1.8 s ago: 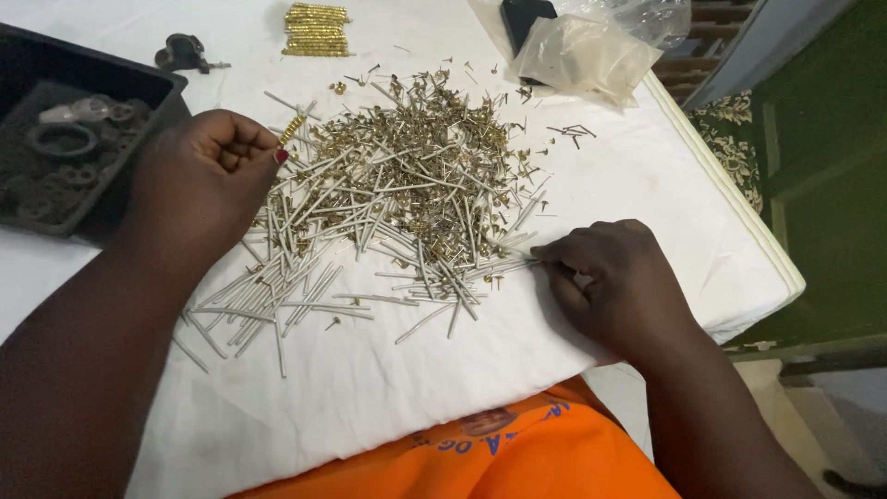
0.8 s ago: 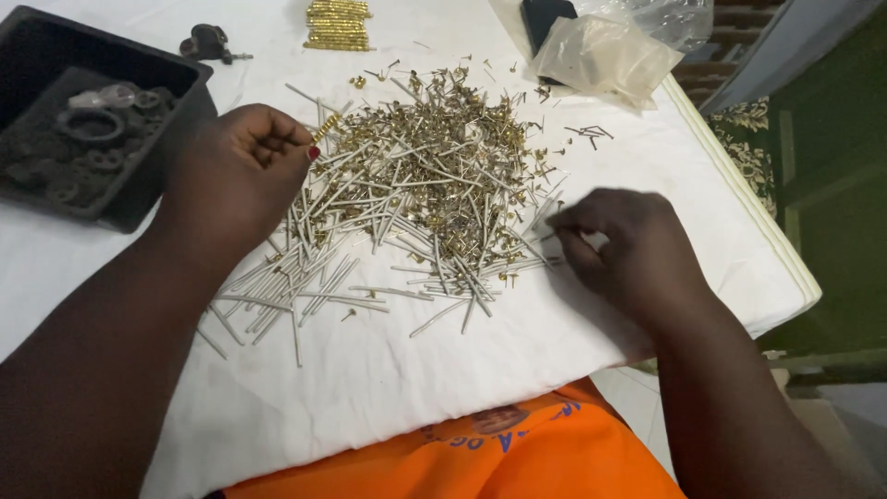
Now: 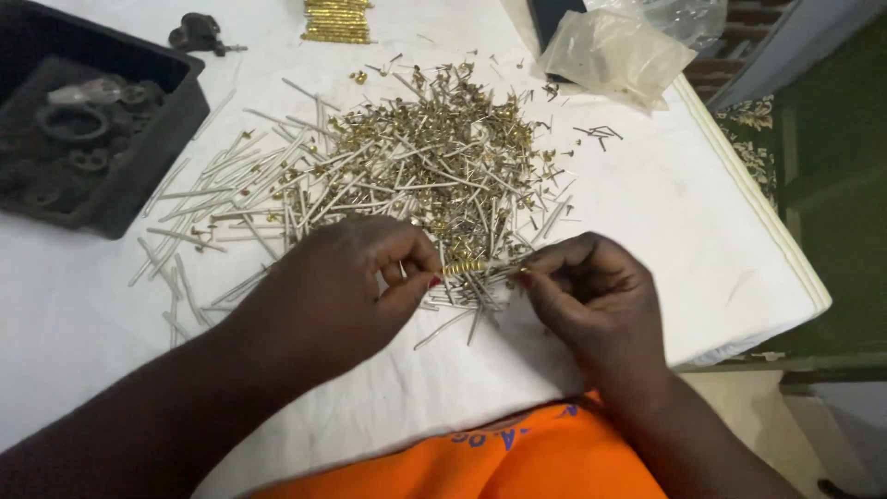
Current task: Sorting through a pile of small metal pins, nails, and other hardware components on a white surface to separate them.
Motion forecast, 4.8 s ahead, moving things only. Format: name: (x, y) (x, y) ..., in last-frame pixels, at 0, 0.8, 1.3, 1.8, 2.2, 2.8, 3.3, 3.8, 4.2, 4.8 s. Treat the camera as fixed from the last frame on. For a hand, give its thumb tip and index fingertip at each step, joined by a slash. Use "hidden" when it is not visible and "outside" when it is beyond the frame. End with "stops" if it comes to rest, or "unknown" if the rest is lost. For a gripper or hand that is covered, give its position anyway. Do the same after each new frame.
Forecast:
thin rod threaded with gold rings: (463, 269) (481, 294) (480, 295) (491, 304) (460, 266) (297, 97) (310, 106) (298, 99) (298, 101) (307, 105)
thin white rod: hidden hidden hidden hidden hidden hidden hidden (458, 178) (441, 137) (465, 204)
left hand: (426, 279)/(431, 281) (442, 306)/(447, 305) (446, 304)/(449, 308) (453, 321)/(455, 316) (430, 272)/(431, 272) (284, 127)/(283, 130) (286, 137)/(295, 126) (279, 136)/(285, 124) (279, 138)/(285, 126) (287, 142)/(292, 133)
right hand: (526, 278)/(538, 271) (535, 296)/(544, 290) (532, 299)/(538, 291) (525, 298)/(540, 294) (534, 276)/(541, 262) (564, 240)/(569, 240) (466, 175)/(461, 161) (476, 192)/(475, 182) (475, 148)/(469, 141) (484, 206)/(489, 201)

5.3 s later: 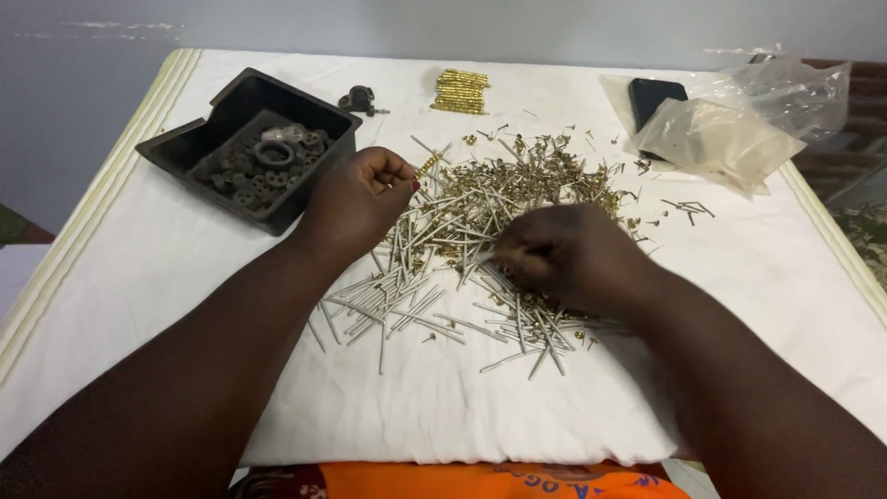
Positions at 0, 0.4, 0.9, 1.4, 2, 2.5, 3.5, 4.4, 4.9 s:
thin rod threaded with gold rings: (428, 164) (430, 167) (429, 171) (467, 207) (449, 184) (437, 169) (443, 180) (456, 205) (448, 198)
thin white rod: (486, 256) (525, 232) (531, 210) (497, 257) (527, 180) (500, 213) (519, 190) (504, 228) (500, 251)
left hand: (406, 187)/(413, 178) (407, 187)/(415, 176) (405, 188)/(412, 181) (448, 229)/(446, 223) (431, 202)/(433, 201) (423, 188)/(422, 200) (427, 194)/(432, 206) (430, 220)/(437, 224) (422, 216)/(429, 221)
right hand: (494, 258)/(498, 258) (542, 235)/(553, 237) (554, 218)/(555, 216) (524, 255)/(524, 257) (544, 186)/(559, 185) (521, 216)/(511, 210) (545, 199)/(536, 191) (527, 228)/(531, 243) (515, 251)/(514, 257)

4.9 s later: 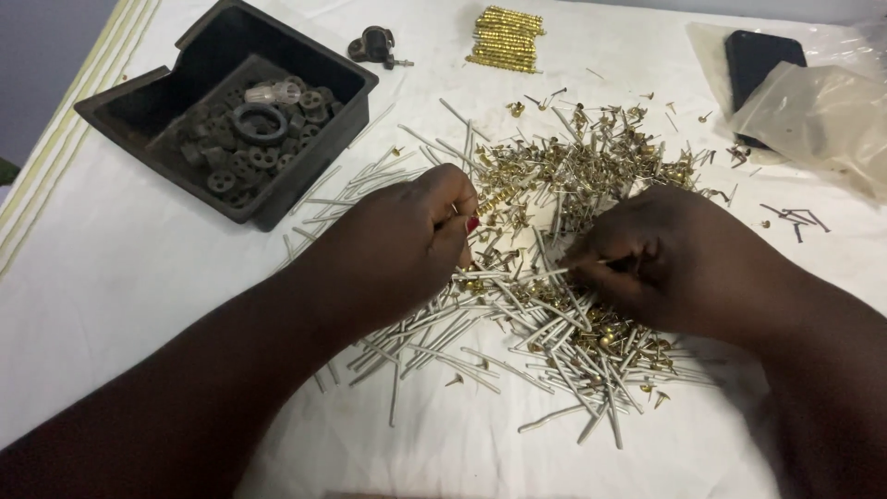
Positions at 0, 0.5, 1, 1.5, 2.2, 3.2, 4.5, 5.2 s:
thin rod threaded with gold rings: (489, 204) (469, 175) (471, 179) (478, 183) (483, 184) (491, 193) stops
thin white rod: (550, 273) (560, 215) (559, 204) (545, 229) hidden (627, 181) hidden (635, 231)
left hand: (452, 227)/(461, 231) (438, 196)/(447, 207) (439, 200)/(443, 215) (441, 207)/(447, 214) (446, 216)/(453, 221) (451, 219)/(458, 222) (455, 218)/(454, 228) (461, 220)/(455, 233)
right hand: (570, 276)/(567, 281) (595, 225)/(588, 228) (591, 213)/(588, 220) (568, 241)/(560, 232) (598, 284)/(637, 291) (672, 189)/(675, 196) (666, 148)/(670, 154) (667, 236)/(660, 236)

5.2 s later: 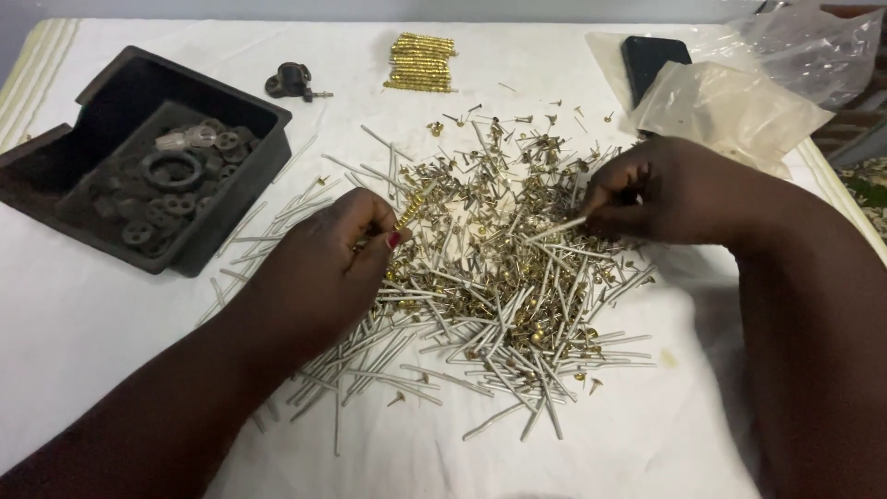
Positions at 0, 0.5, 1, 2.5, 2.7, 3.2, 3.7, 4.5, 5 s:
thin white rod: (561, 227) (570, 136) (552, 139) (575, 153) (570, 175) (604, 132) (586, 127) (614, 134) (622, 168)
right hand: (589, 229)/(583, 229) (599, 140)/(599, 140) (584, 148)/(587, 150) (604, 158)/(607, 163) (604, 171)/(613, 184) (640, 143)/(643, 149) (615, 146)/(603, 133) (644, 142)/(647, 151) (665, 185)/(650, 192)

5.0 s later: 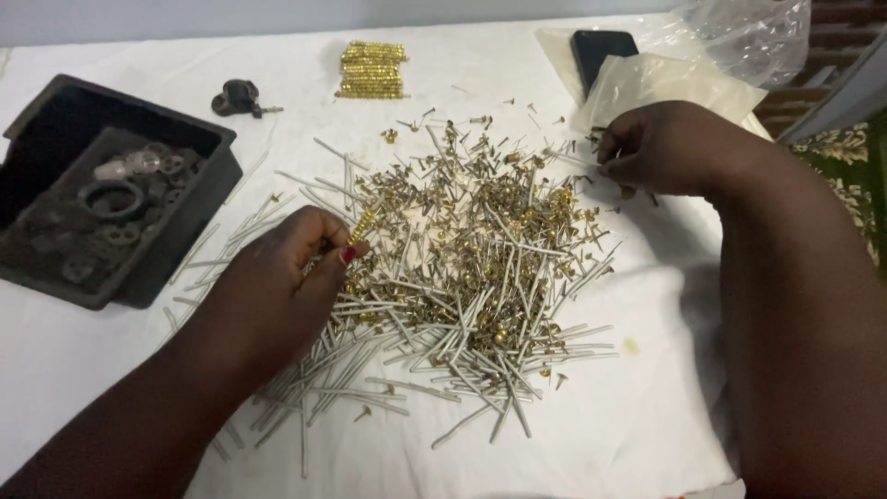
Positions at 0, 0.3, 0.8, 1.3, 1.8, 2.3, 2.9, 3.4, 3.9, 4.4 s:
thin white rod: (577, 161) (576, 156) (561, 190) (559, 146) (565, 168) (542, 150) (546, 162) (525, 191) (538, 172) (514, 181)
right hand: (619, 175)/(606, 183) (615, 168)/(603, 176) (603, 202)/(599, 205) (595, 159)/(600, 174) (602, 167)/(605, 176) (578, 157)/(575, 166) (583, 167)/(587, 181) (549, 182)/(579, 199) (568, 167)/(586, 189) (547, 182)/(549, 193)

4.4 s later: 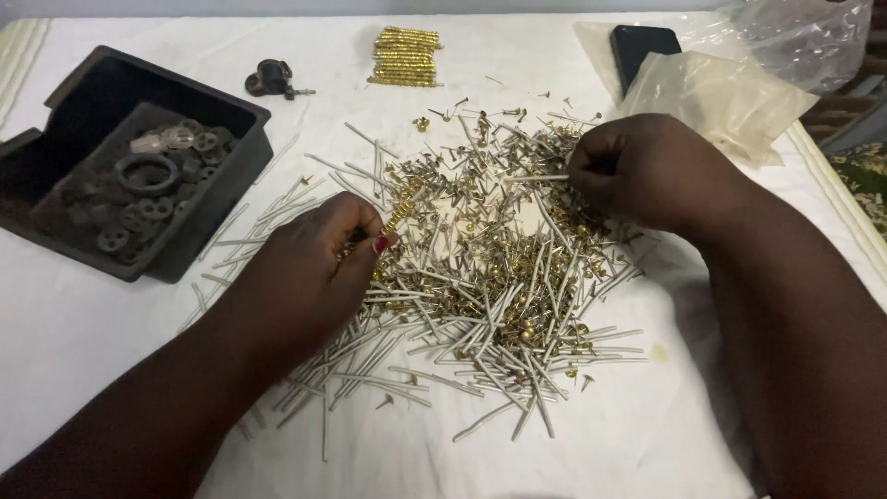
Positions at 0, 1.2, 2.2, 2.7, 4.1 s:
thin rod threaded with gold rings: (396, 215) (444, 275) (368, 104) (344, 116) (344, 116)
left hand: (366, 245)/(371, 254) (414, 283)/(409, 280) (340, 110)/(332, 125) (493, 356)/(487, 384) (391, 272)/(407, 247)
right hand: (581, 179)/(582, 192) (467, 281)/(482, 275) (513, 219)/(517, 210) (509, 208)/(530, 219) (504, 246)/(527, 235)

